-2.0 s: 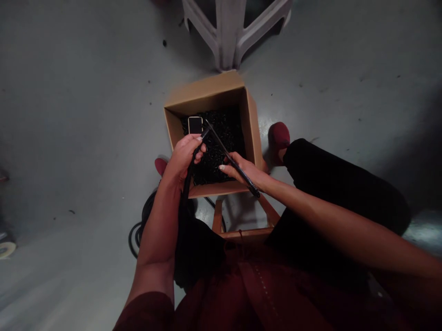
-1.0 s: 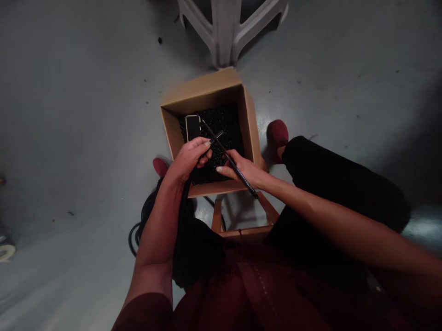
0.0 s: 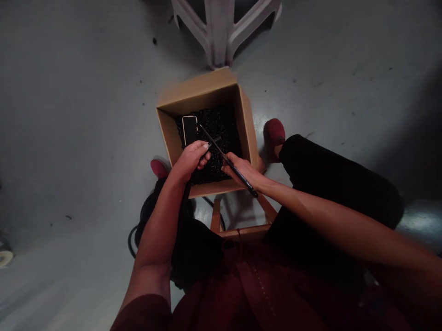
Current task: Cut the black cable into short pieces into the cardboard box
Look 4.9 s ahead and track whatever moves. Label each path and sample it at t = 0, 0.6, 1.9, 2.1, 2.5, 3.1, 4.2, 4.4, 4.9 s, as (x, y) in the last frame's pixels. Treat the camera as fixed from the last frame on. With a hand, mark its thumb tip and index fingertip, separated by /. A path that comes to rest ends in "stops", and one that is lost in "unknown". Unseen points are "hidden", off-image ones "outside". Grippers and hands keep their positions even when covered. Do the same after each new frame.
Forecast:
large black-handled scissors: (228, 160) (229, 162) (239, 138) (238, 139) (251, 128) (244, 133) (228, 155) stops
long black cable: (186, 188) (189, 189) (195, 189) (198, 189) (203, 188) (187, 186) (184, 182) stops
left hand: (211, 146)/(211, 149) (212, 150)/(211, 153) (218, 160)/(226, 150) (222, 158)/(224, 144) (227, 154)/(231, 155) (209, 141)/(212, 143) (204, 137)/(208, 143) stops
right hand: (223, 169)/(225, 166) (225, 170)/(226, 170) (226, 149)/(229, 143) (225, 151)/(230, 143) (236, 140)/(240, 130) (230, 140)/(234, 136) (219, 165)/(223, 157) stops

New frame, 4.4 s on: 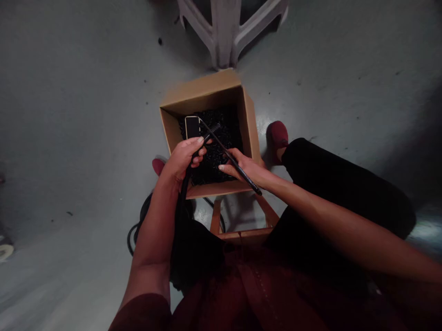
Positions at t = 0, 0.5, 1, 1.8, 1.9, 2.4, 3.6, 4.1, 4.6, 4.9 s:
left hand: (207, 139)/(212, 144) (206, 138)/(211, 143) (206, 138)/(211, 142) (210, 140)/(214, 146) (211, 141)/(214, 147) (211, 141)/(213, 146) (211, 145)/(213, 144) (205, 142)/(204, 134) (209, 141)/(207, 141) (211, 143)/(212, 141)
right hand: (220, 168)/(223, 157) (221, 165)/(224, 155) (219, 168)/(223, 158) (226, 163)/(229, 164) (227, 164)/(230, 164) (229, 164)/(230, 164) (227, 158)/(229, 163) (225, 157)/(227, 161) (221, 164)/(224, 160) (220, 166)/(223, 160)

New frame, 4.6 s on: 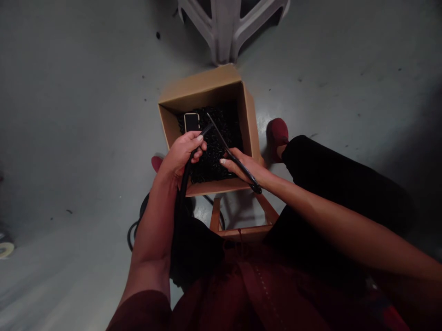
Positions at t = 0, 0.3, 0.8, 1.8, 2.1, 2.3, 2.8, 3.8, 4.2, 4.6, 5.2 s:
large black-handled scissors: (231, 154) (230, 155) (231, 156) (232, 154) (232, 155) (233, 155) (234, 157) (247, 136) (253, 129) (252, 128) (232, 152)
long black cable: (184, 179) (186, 180) (189, 181) (190, 183) (190, 184) (190, 183) (191, 185) (195, 188) (199, 188) (191, 187) (181, 182)
left hand: (208, 137)/(206, 137) (210, 140)/(211, 138) (215, 141)/(215, 140) (217, 142)/(216, 143) (217, 143)/(215, 145) (217, 144)/(215, 146) (217, 145)/(215, 147) (228, 158)/(233, 146) (228, 158)/(232, 155) (221, 150)/(224, 145) (205, 135)/(206, 133)
right hand: (220, 162)/(224, 158) (220, 164)/(222, 157) (221, 165)/(224, 155) (225, 161)/(227, 160) (226, 163)/(229, 162) (227, 163)/(229, 163) (229, 163)/(230, 164) (230, 144)/(235, 139) (237, 139)/(243, 131) (236, 138)/(242, 133) (221, 162)/(226, 156)

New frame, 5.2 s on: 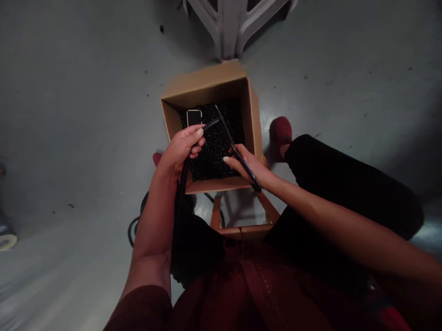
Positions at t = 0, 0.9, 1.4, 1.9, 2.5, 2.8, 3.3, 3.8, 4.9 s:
left hand: (208, 131)/(209, 129) (213, 133)/(214, 132) (215, 136)/(217, 135) (216, 136)/(217, 137) (216, 138)/(216, 137) (212, 136)/(213, 134) (209, 136)/(206, 133) (212, 134)/(209, 135) (215, 138)/(213, 138)
right hand: (224, 159)/(229, 153) (222, 160)/(227, 154) (225, 157)/(229, 156) (229, 156)/(233, 159) (230, 154)/(236, 160) (230, 149)/(236, 157) (225, 156)/(229, 160) (224, 158)/(225, 159) (226, 159)/(230, 159)

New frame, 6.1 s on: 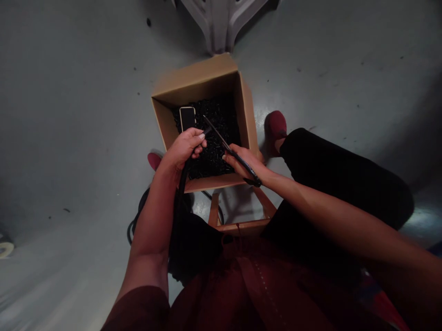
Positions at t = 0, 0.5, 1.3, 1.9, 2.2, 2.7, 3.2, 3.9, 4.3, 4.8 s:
large black-handled scissors: (230, 150) (238, 133) (256, 114) (237, 134) (232, 143) (230, 144) stops
long black cable: (184, 177) (186, 178) (194, 179) (179, 174) stops
left hand: (206, 137)/(205, 137) (214, 139)/(212, 138) (222, 148)/(227, 142) (200, 124)/(204, 130) (198, 123)/(203, 129) (201, 125)/(207, 132) (204, 128)/(209, 136) (206, 128)/(210, 137) (206, 130)/(209, 138) (205, 132)/(208, 139)
right hand: (225, 157)/(228, 158) (226, 145)/(230, 140) (236, 125)/(246, 118) (225, 143)/(230, 140) (220, 152)/(224, 149) (218, 154)/(221, 149) (218, 153)/(222, 149) (223, 152)/(228, 153) (225, 154)/(228, 154) (225, 154)/(230, 156)

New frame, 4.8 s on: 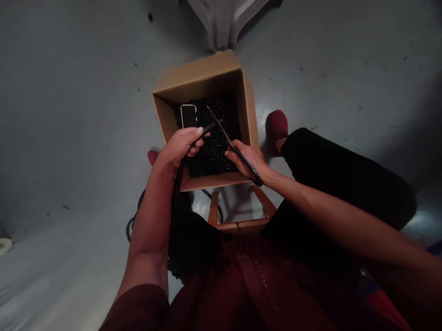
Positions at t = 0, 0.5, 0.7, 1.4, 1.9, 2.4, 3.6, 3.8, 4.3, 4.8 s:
large black-handled scissors: (232, 145) (232, 147) (232, 147) (228, 148) (229, 147) (230, 148) (231, 147) (233, 146) (242, 131) (246, 130)
long black cable: (180, 175) (177, 175) (177, 174) (181, 171) (182, 173) (183, 176) (183, 176) (184, 176) (192, 182) (199, 183)
left hand: (206, 130)/(209, 137) (204, 131)/(206, 138) (205, 130)/(206, 138) (204, 122)/(207, 131) (210, 127)/(213, 135) (215, 132)/(216, 140) (214, 138)/(209, 143) (213, 137)/(209, 142) (228, 150)/(232, 151) (234, 156)/(240, 150)
right hand: (227, 152)/(231, 154) (228, 155)/(231, 156) (226, 154)/(229, 155) (218, 156)/(222, 153) (218, 156)/(222, 152) (218, 157)/(223, 151) (226, 155)/(228, 156) (226, 152)/(229, 153) (227, 142)/(234, 137) (230, 140)/(237, 133)

